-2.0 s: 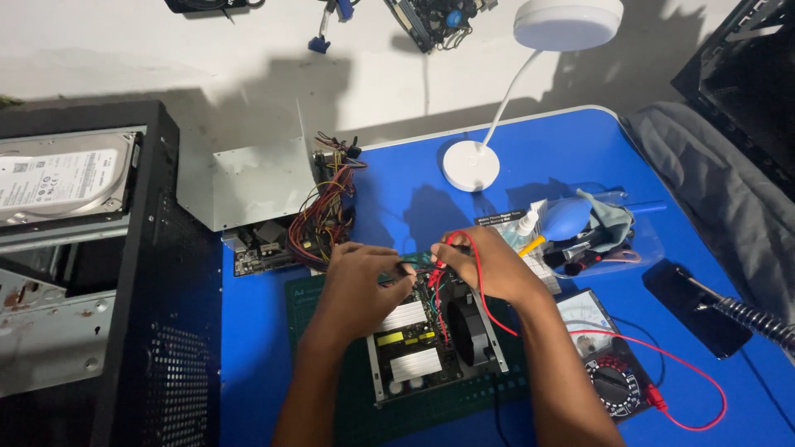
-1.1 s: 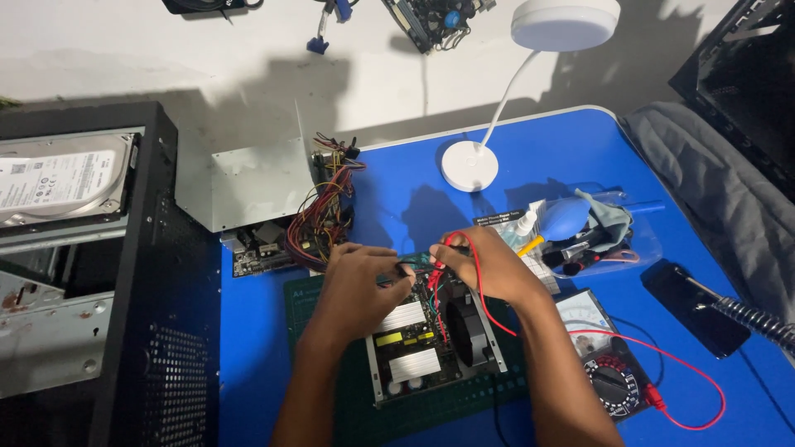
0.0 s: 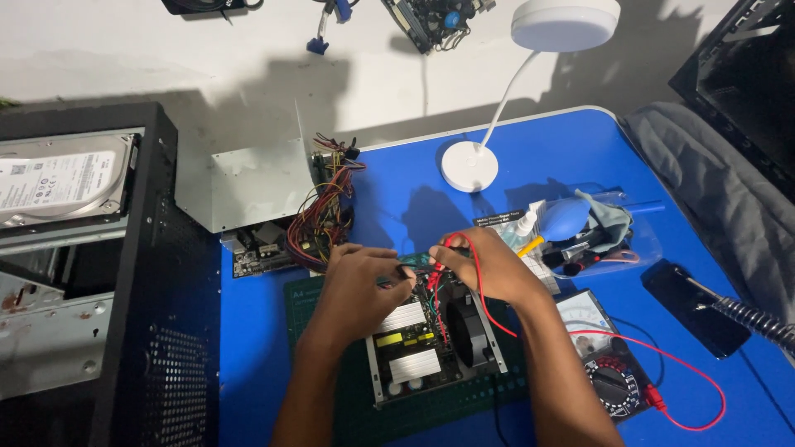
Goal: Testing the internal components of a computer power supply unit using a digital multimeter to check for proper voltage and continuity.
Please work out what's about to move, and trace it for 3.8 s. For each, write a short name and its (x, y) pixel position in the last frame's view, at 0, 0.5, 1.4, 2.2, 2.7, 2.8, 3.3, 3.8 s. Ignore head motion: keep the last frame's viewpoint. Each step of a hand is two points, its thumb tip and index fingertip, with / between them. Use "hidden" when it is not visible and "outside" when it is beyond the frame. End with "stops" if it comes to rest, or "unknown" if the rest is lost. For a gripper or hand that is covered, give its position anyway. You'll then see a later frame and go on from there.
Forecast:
right hand: (437, 253)/(449, 276) (438, 253)/(450, 276) (439, 252)/(448, 275) (437, 254)/(451, 274) (436, 254)/(450, 275) (436, 252)/(451, 276) (435, 253)/(449, 275) (430, 248)/(464, 268)

